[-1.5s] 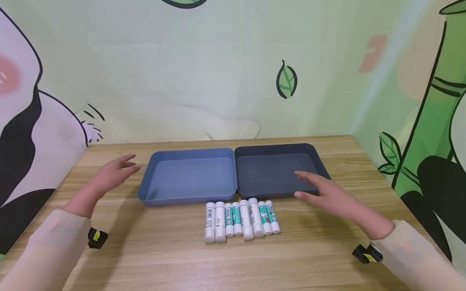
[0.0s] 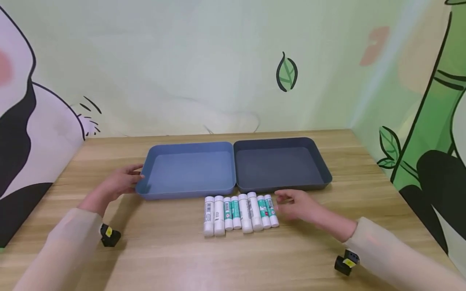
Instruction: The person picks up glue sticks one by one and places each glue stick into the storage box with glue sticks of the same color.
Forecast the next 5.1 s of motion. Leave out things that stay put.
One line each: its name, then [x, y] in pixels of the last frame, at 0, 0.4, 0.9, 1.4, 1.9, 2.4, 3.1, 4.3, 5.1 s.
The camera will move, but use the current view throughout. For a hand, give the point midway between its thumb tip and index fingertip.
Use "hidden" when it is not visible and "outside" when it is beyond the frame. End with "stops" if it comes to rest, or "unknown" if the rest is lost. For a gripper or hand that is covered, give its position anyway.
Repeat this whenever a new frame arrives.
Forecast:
green and white glue stick: [272, 211] [272, 211] [271, 211] [274, 210] [277, 209] [277, 189] [264, 157] [243, 161] [241, 169]
right hand: [269, 197] [266, 198] [264, 199] [265, 200] [268, 198] [268, 178] [257, 150] [238, 157] [236, 164]

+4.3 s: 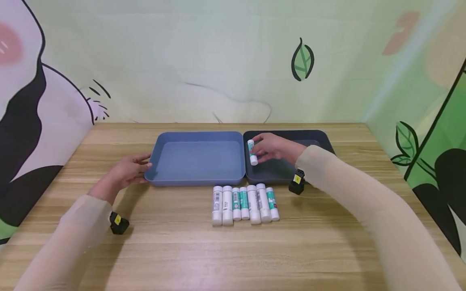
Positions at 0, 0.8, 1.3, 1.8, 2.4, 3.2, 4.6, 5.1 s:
green and white glue stick: [252, 152] [249, 160] stops
right hand: [247, 147] [244, 154] [244, 153] [245, 151] [250, 149] [271, 169] [265, 193] [267, 192]

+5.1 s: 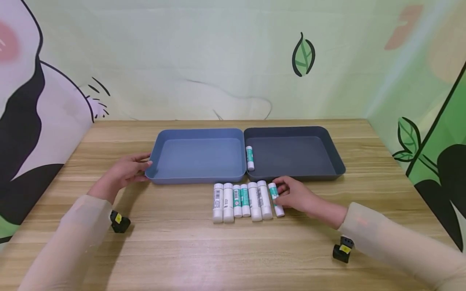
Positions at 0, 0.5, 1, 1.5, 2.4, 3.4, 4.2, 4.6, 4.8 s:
green and white glue stick: [276, 200] [279, 199] [283, 176] [279, 152] [266, 130] [258, 152] [256, 157] stops
right hand: [267, 189] [270, 188] [274, 166] [270, 143] [259, 126] [252, 148] [249, 152] stops

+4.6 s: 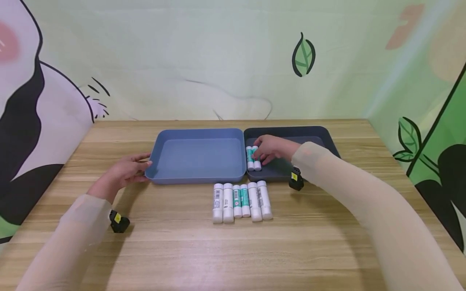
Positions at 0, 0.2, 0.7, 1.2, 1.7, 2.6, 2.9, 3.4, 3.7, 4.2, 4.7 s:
right hand: [249, 151] [249, 151] [252, 145] [265, 139] [267, 165] [265, 188] [262, 187] [262, 189] stops

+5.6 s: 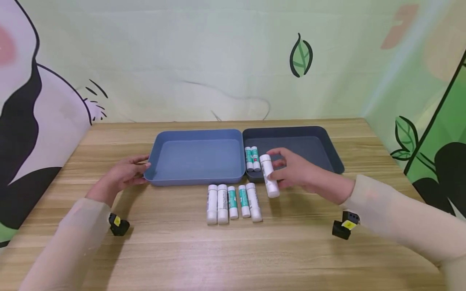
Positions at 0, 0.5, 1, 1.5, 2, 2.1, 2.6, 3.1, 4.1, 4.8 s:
large white glue stick: [269, 176] [262, 144] [246, 135] [235, 135] [226, 145] [225, 148] [225, 153] [228, 154] [237, 155] [237, 155]
right hand: [262, 164] [255, 135] [241, 128] [230, 129] [222, 139] [222, 141] [222, 146] unknown

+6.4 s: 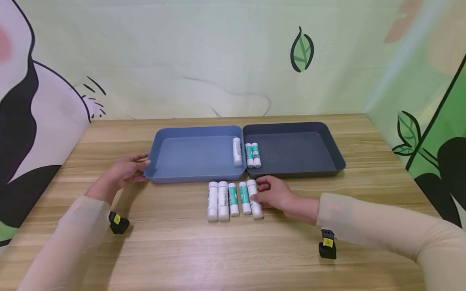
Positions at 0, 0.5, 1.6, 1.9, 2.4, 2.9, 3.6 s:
large white glue stick: [255, 199] [255, 199] [259, 200] [257, 180] [250, 145] [233, 134] [225, 132]
right hand: [250, 186] [248, 185] [252, 184] [250, 167] [244, 134] [230, 124] [221, 125]

